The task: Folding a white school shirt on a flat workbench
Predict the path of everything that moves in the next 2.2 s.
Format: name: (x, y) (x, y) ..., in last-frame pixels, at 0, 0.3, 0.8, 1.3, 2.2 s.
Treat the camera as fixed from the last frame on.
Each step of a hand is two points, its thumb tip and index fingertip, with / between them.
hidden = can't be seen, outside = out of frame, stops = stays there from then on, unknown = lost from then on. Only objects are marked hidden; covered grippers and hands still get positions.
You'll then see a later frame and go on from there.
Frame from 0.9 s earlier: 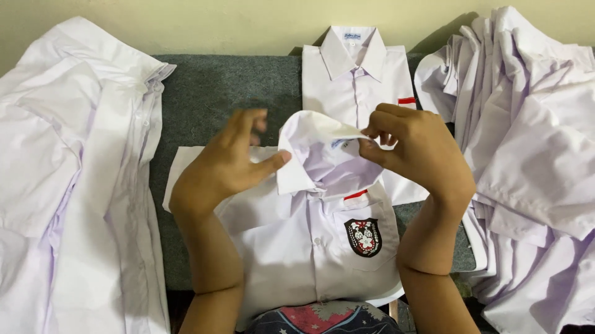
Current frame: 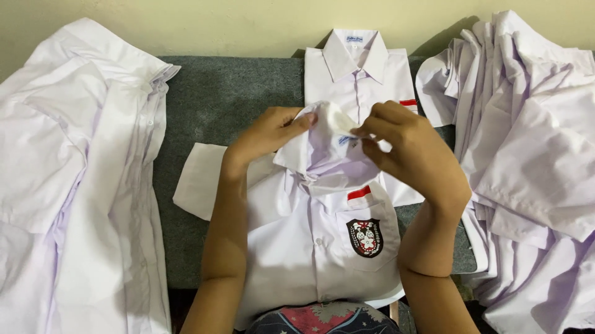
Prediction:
left hand: (315, 118)/(291, 131) (316, 113)/(309, 129) (310, 101)/(317, 97) (318, 113)/(324, 111) (298, 119)/(316, 129)
right hand: (364, 138)/(359, 136) (384, 137)/(391, 135) (367, 143)/(370, 130) (356, 129)/(351, 123) (374, 113)/(370, 114)

